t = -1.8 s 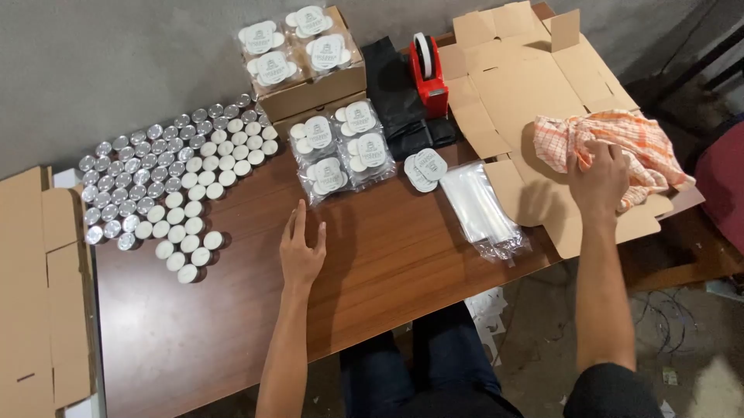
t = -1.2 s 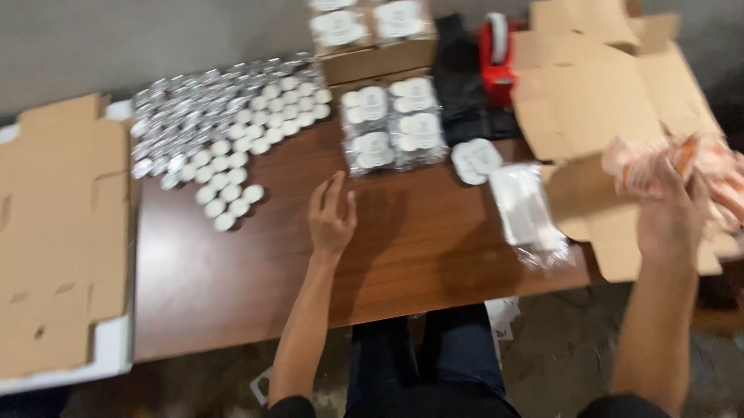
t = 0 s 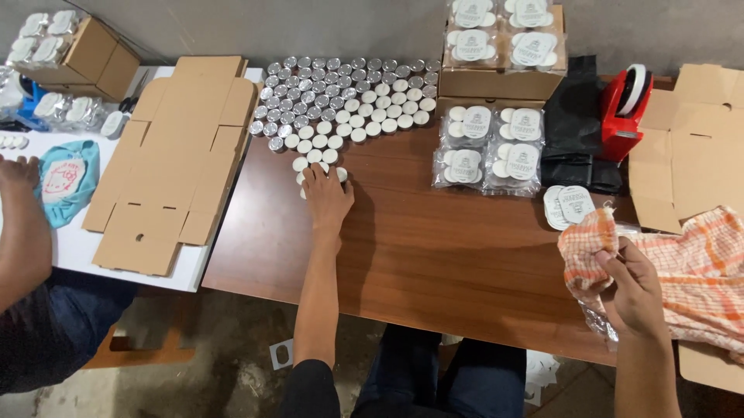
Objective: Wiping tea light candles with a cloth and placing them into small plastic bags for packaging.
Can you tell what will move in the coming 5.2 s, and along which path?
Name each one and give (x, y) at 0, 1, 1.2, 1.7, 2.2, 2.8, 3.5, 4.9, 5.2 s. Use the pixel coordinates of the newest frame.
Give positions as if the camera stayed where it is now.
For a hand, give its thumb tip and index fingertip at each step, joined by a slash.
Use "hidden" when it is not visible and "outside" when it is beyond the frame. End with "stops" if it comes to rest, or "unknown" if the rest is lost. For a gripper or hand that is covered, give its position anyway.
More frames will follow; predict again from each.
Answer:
orange and white checked cloth: (668, 269) (643, 272) (638, 268) (634, 268) (627, 266) (634, 273) stops
white tea light candle: (339, 175) (485, 216) (483, 217) (484, 220) (484, 220) (487, 223) (487, 226) stops
left hand: (345, 182)/(334, 180) (489, 228)/(485, 207) (486, 226)/(483, 205) (486, 228)/(484, 210) (487, 229)/(485, 209) (485, 231)/(486, 211) (486, 236)/(487, 215) stops
right hand: (601, 254)/(596, 243) (504, 224)/(496, 208) (503, 229)/(496, 218) (494, 232)/(493, 225) (496, 231)/(495, 217) (497, 231)/(499, 224) (499, 234)/(498, 218) (502, 234)/(499, 228) (501, 235)/(497, 229)

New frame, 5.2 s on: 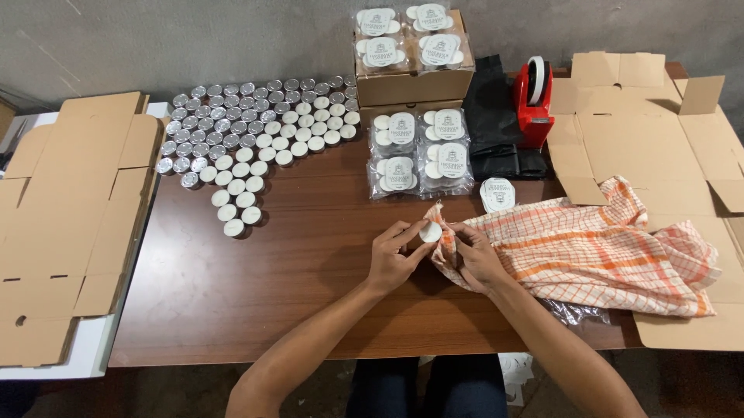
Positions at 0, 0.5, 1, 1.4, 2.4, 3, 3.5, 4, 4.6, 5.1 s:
orange and white checked cloth: (578, 253) (577, 252) (577, 252) (574, 254) (537, 249) (526, 244) (574, 258) (587, 251) (578, 249) (576, 252)
white tea light candle: (430, 232) (431, 232) (432, 231) (430, 231) (403, 220) stops
white tea light candle: (251, 215) (251, 215) (251, 215) (251, 215) (251, 215) (250, 215) (384, 210) (434, 228) (435, 234) (436, 235)
left hand: (434, 243)/(428, 221) (433, 242)/(430, 221) (437, 243)/(431, 220) (437, 242)/(430, 219) (348, 207)/(336, 191) (258, 216)/(245, 223) (391, 223)/(377, 197) (439, 238)/(432, 218) (438, 245)/(430, 223) (439, 246)/(432, 222)
right hand: (445, 237)/(441, 231) (445, 239)/(439, 222) (446, 238)/(436, 221) (449, 230)/(445, 226) (495, 218)/(486, 215) (488, 217)/(479, 219) (458, 226)/(450, 220) (448, 231)/(442, 220) (448, 235)/(442, 221) (447, 241)/(444, 228)

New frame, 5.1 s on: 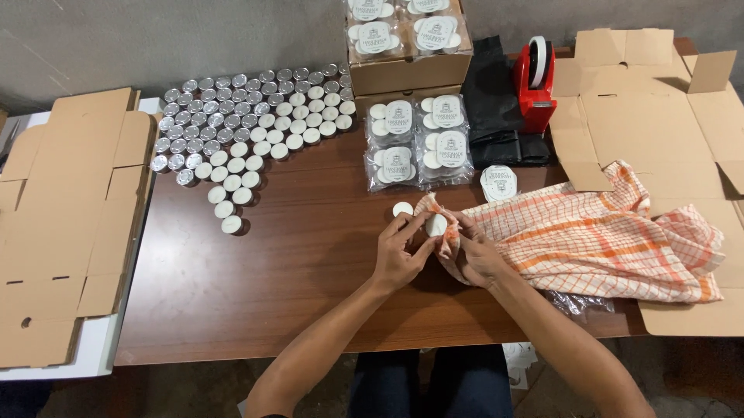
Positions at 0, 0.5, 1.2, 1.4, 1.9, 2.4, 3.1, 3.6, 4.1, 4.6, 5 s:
orange and white checked cloth: (579, 238) (576, 236) (577, 236) (577, 237) (579, 237) (577, 237) (582, 239) (582, 238) (533, 233) (526, 233) (567, 242)
white tea light candle: (436, 225) (434, 225) (430, 223) (429, 222) (428, 221) (425, 221) (419, 213) (421, 220) (419, 227) stops
white tea light candle: (231, 224) (231, 224) (231, 224) (231, 224) (231, 224) (231, 224) (231, 224) (231, 224) (231, 224) (231, 226) (404, 210)
left hand: (439, 236)/(431, 212) (438, 238)/(430, 213) (433, 234)/(425, 211) (434, 232)/(425, 210) (431, 232)/(424, 211) (430, 232)/(423, 213) (428, 225)/(416, 204) (430, 230)/(415, 211) (282, 207)/(253, 194) (242, 225)/(230, 227) (410, 226)/(396, 200)
right hand: (448, 230)/(444, 216) (447, 231)/(441, 214) (442, 237)/(440, 223) (445, 230)/(443, 222) (443, 227)/(439, 219) (442, 226)/(437, 217) (473, 210)/(468, 204) (483, 212)/(477, 201) (489, 206)/(482, 201) (484, 207)/(479, 206) (458, 218)/(455, 212)

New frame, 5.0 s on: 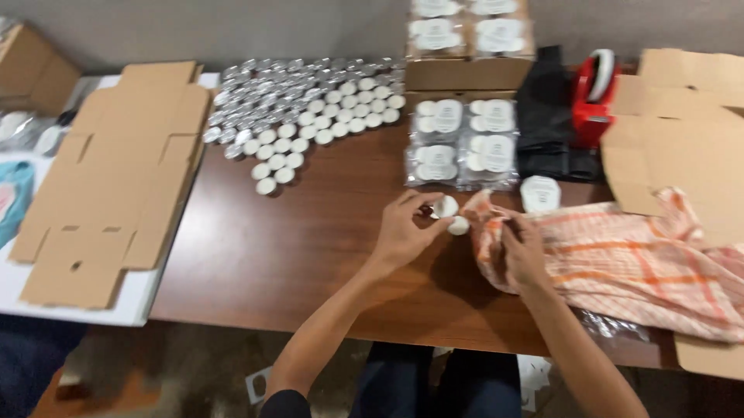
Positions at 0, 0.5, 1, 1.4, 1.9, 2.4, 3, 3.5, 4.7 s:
orange and white checked cloth: (610, 261) (626, 259) (624, 259) (625, 258) (624, 258) (623, 258) (625, 257) (648, 269) (598, 259)
white tea light candle: (445, 207) (468, 214) (473, 219) (474, 222) (473, 222) (474, 224) (472, 225) (442, 214) (435, 236)
left hand: (450, 222)/(439, 195) (475, 228)/(468, 204) (475, 231)/(470, 207) (476, 234)/(470, 210) (476, 234)/(470, 210) (473, 234)/(471, 210) (471, 235)/(469, 209) (452, 224)/(443, 200) (276, 193)/(253, 193)
right hand: (496, 223)/(493, 216) (482, 227)/(479, 213) (485, 231)/(480, 213) (487, 227)/(479, 211) (487, 229)/(481, 223) (488, 237)/(482, 216) (484, 236)/(479, 214) (577, 220)/(571, 217) (628, 248)/(625, 233)

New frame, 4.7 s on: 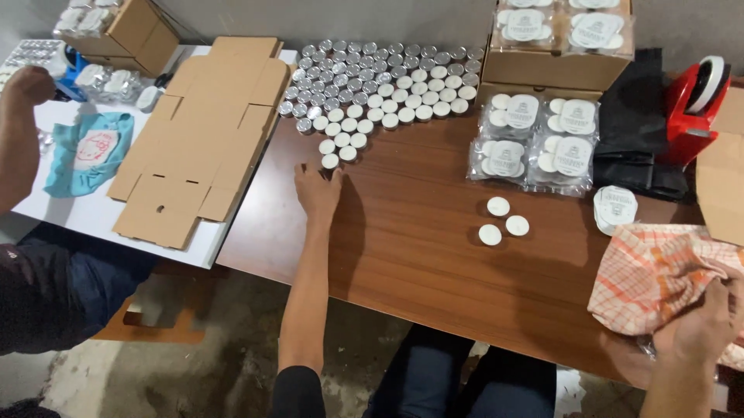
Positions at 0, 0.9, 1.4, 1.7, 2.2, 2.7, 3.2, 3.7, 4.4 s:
orange and white checked cloth: (672, 284) (722, 293) (701, 289) stops
white tea light candle: (330, 161) (538, 200) (526, 211) (527, 214) stops
left hand: (338, 170)/(317, 166) (538, 215)/(537, 187) (525, 223)/(526, 198) (528, 227)/(528, 202) (531, 229)/(531, 203) (523, 226)/(524, 203) stops
right hand: (711, 279)/(711, 261) (536, 217)/(538, 194) (531, 231)/(530, 214) (535, 232)/(532, 216) (541, 228)/(535, 213) (531, 235)/(533, 219) (536, 230)/(534, 216) (535, 237)/(535, 219) (532, 236)/(533, 216)

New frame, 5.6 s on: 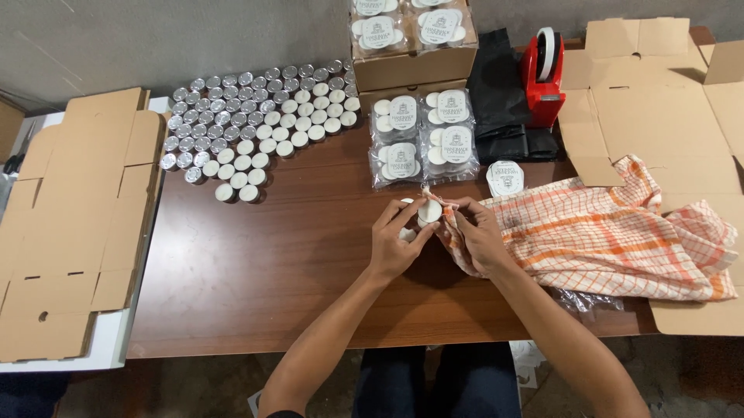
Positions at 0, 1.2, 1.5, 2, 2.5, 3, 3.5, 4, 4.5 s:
orange and white checked cloth: (588, 233) (609, 239) (639, 247) outside (671, 242) (684, 242) stops
white tea light candle: (429, 211) (389, 210) stops
left hand: (436, 221)/(424, 197) (372, 204)/(365, 201) (380, 208)/(380, 200) (379, 207)/(380, 193) (373, 205)/(374, 193) (368, 205)/(368, 195) (374, 230)/(384, 215) stops
right hand: (450, 214)/(445, 208) (483, 251)/(512, 223) (552, 227)/(560, 224) outside (651, 219)/(684, 206) (623, 231)/(654, 212) (596, 314)/(596, 312) (587, 286)/(587, 275) (581, 292)/(584, 287)

